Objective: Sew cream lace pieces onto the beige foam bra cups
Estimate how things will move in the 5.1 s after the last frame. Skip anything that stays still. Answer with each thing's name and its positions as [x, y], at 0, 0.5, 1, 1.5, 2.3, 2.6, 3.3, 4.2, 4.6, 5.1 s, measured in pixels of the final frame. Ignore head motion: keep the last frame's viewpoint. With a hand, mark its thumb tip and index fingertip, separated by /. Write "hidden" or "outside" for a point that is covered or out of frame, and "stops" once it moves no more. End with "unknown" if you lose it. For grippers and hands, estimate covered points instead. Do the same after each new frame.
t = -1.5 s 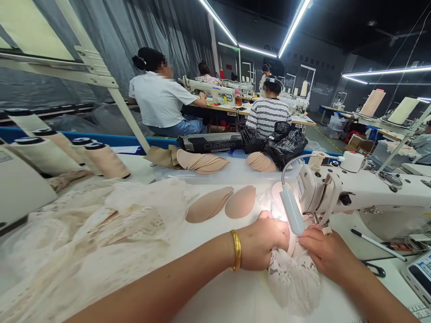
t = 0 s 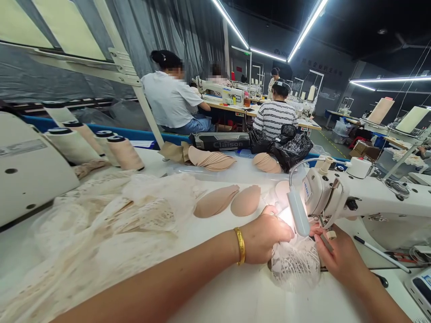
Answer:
lace-covered foam bra cup: [294, 253] [287, 232] [290, 242] [292, 237] [293, 234] [294, 236] [296, 240] [296, 238] [293, 237] [291, 234]
left hand: [262, 246]/[275, 250] [283, 265]/[276, 250] [272, 269]/[274, 265] [273, 247]/[276, 257] [276, 237]/[282, 244] [277, 238]/[282, 244] [277, 241]/[280, 246] [280, 242]/[286, 244] [289, 255]/[281, 256] [290, 251]/[281, 255]
right hand: [318, 237]/[310, 236] [300, 254]/[296, 251] [319, 247]/[317, 257] [313, 261]/[303, 264] [308, 241]/[298, 233] [312, 240]/[304, 237] [316, 233]/[312, 233] [316, 235]/[311, 235] [310, 253]/[301, 256] [307, 250]/[298, 253]

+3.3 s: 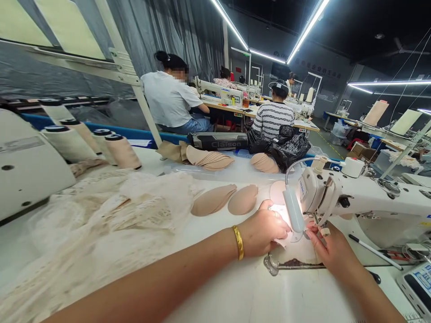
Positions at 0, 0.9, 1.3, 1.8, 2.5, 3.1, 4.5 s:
lace-covered foam bra cup: [292, 239] [292, 236] [289, 236] [287, 233] [280, 213] [281, 223] [283, 221]
left hand: [273, 239]/[276, 244] [276, 241]/[282, 242] [285, 253]/[277, 254] [286, 249]/[277, 253] [263, 198]/[278, 191] [274, 256]/[264, 256] [286, 233]/[284, 233]
right hand: [312, 231]/[307, 232] [312, 234]/[307, 233] [305, 251]/[297, 254] [303, 248]/[294, 251] [303, 241]/[297, 242] [303, 241]/[299, 245] [303, 240]/[296, 239]

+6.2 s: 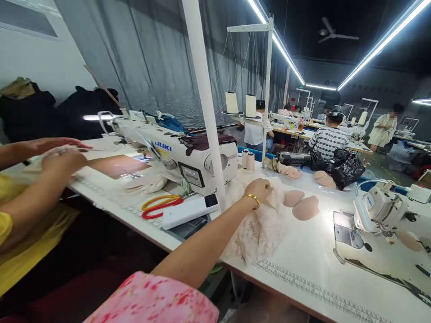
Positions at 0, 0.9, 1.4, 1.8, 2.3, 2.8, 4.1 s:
cream lace piece with sheer lining: hidden hidden [347, 283] [341, 265] [329, 261] [332, 235] [324, 250]
beige foam bra cup: [306, 208] [306, 208] [306, 208] [306, 208] [306, 208] [306, 208] [313, 200]
black thread snips: [424, 262] [424, 262] [378, 287] [364, 259] [398, 274] [421, 287] [421, 287]
strip of sheer cream lace pieces: hidden hidden [317, 304] [293, 275] hidden hidden hidden

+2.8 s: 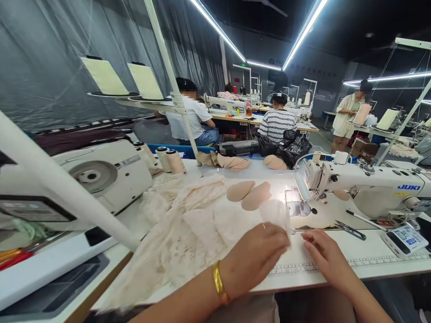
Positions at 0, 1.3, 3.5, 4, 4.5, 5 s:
cream lace piece with sheer lining: [276, 220] [275, 235] [286, 204] [278, 209] [278, 208] [282, 201]
beige foam bra cup: [257, 196] [261, 190] [290, 214] [292, 220] [292, 220] [296, 218]
left hand: [284, 248]/[287, 251] [271, 205]/[269, 203] unknown
right hand: [307, 241]/[301, 239] [291, 220]/[294, 220] [298, 220]/[298, 224] [306, 220]/[295, 221] [305, 221]/[296, 221] [307, 217]/[302, 220]

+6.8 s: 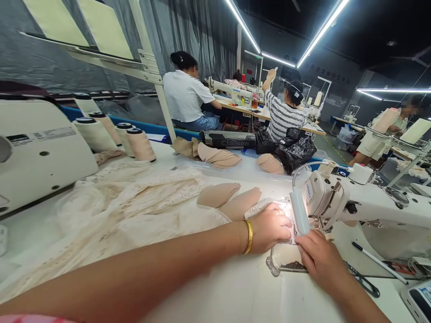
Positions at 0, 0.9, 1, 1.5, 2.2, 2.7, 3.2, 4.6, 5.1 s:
cream lace piece with sheer lining: [269, 212] [269, 213] [269, 211] [269, 211] [267, 208] [258, 285] outside outside [276, 321]
beige foam bra cup: [286, 235] [286, 231] [285, 229] [285, 227] [280, 215] [266, 294] outside outside outside
left hand: [282, 237]/[284, 240] [276, 251]/[277, 255] [279, 247]/[281, 249] [284, 241]/[285, 244] [273, 231]/[283, 231] [246, 320]/[257, 302] outside/[275, 318] [269, 298]/[279, 287] [277, 283]/[285, 281]
right hand: [305, 246]/[295, 245] [304, 247]/[292, 245] [305, 248]/[293, 248] [304, 248]/[292, 247] [296, 247]/[290, 246] [272, 322]/[280, 279] outside/[298, 276] outside/[310, 268] outside/[310, 271]

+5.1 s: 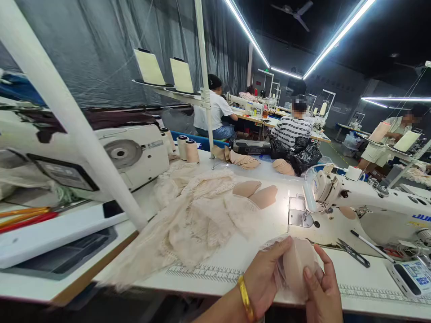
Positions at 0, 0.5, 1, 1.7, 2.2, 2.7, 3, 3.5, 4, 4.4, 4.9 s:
cream lace piece with sheer lining: [292, 264] [287, 255] [293, 252] [303, 252] [301, 252] [300, 244] [300, 241] [301, 237] [301, 232] [301, 231] [295, 214]
beige foam bra cup: [299, 266] [292, 262] [298, 246] [304, 239] [302, 238] [300, 232] [299, 227] [299, 222] [300, 219] [299, 218] [297, 224]
left hand: [293, 235]/[297, 241] [294, 238]/[296, 246] [281, 246]/[288, 252] [289, 251]/[293, 251] [283, 244]/[290, 249] [291, 237]/[289, 237] [288, 233]/[287, 233] unknown
right hand: [309, 266]/[315, 244] [296, 288]/[305, 245] [309, 227]/[302, 234] unknown

